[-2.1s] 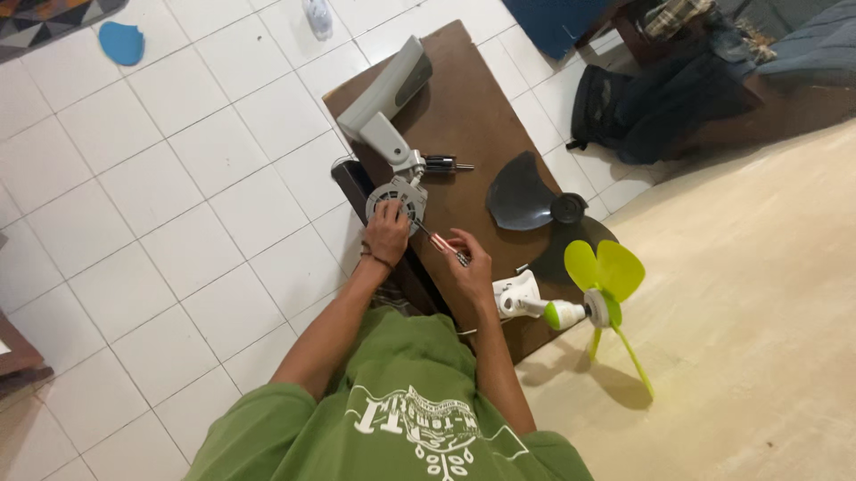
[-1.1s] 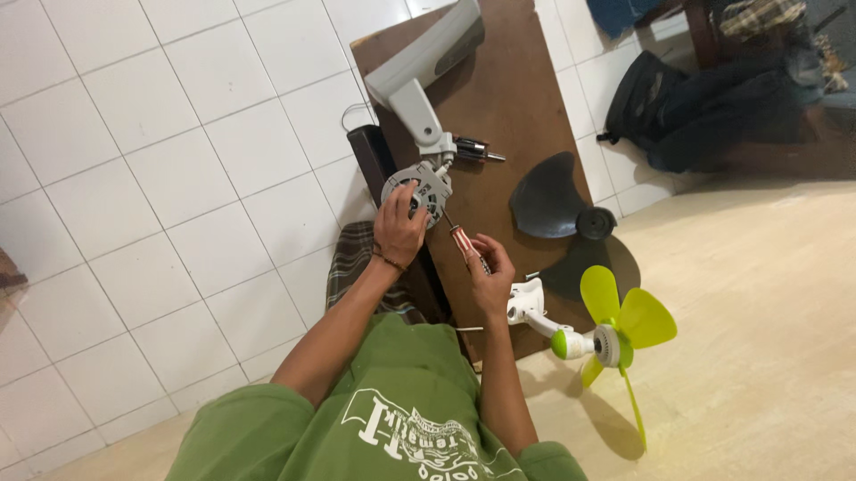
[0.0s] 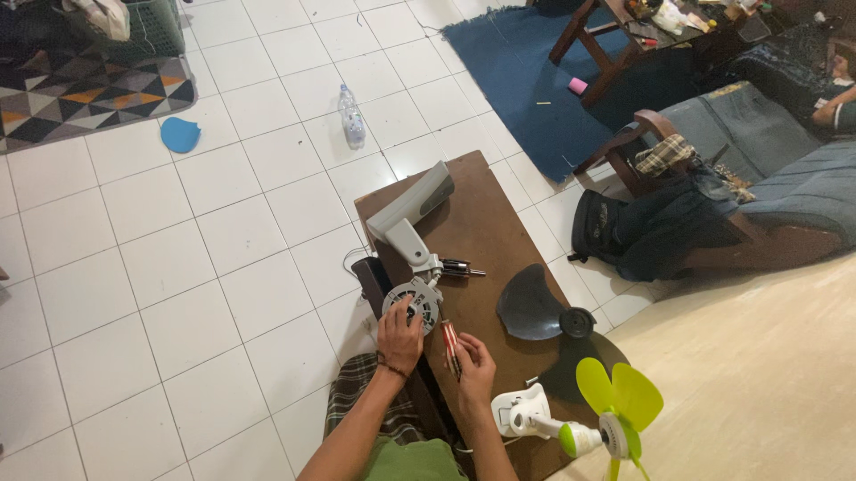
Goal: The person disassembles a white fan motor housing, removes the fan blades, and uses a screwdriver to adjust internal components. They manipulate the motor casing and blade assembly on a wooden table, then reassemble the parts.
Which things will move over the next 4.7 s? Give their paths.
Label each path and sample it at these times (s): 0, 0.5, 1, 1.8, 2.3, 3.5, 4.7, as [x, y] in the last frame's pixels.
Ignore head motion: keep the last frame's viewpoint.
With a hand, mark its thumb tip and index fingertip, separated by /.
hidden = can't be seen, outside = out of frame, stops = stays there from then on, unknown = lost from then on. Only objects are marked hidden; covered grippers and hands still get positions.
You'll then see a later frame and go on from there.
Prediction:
red-striped screwdriver: [449, 338] [445, 320] [445, 332] [440, 342] stops
round grey vented motor housing: [411, 307] [407, 326] [405, 316] [407, 307] stops
right hand: [460, 344]/[461, 334] [455, 326]/[455, 317] [453, 337]/[455, 331] [448, 350]/[449, 343] [443, 346]/[444, 340] stops

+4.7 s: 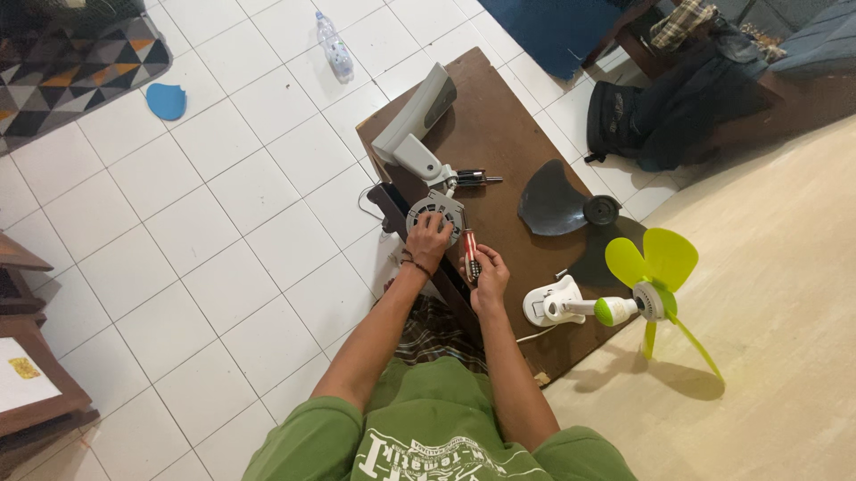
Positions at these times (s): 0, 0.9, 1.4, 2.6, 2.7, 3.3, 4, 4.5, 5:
right hand: [478, 252]/[478, 247] [477, 251]/[477, 246] [476, 252]/[477, 248] [476, 253]/[476, 248] [475, 252]/[475, 247] [476, 251]/[475, 247] [481, 248]/[479, 245] [476, 243]/[475, 238] [470, 236]/[469, 232]

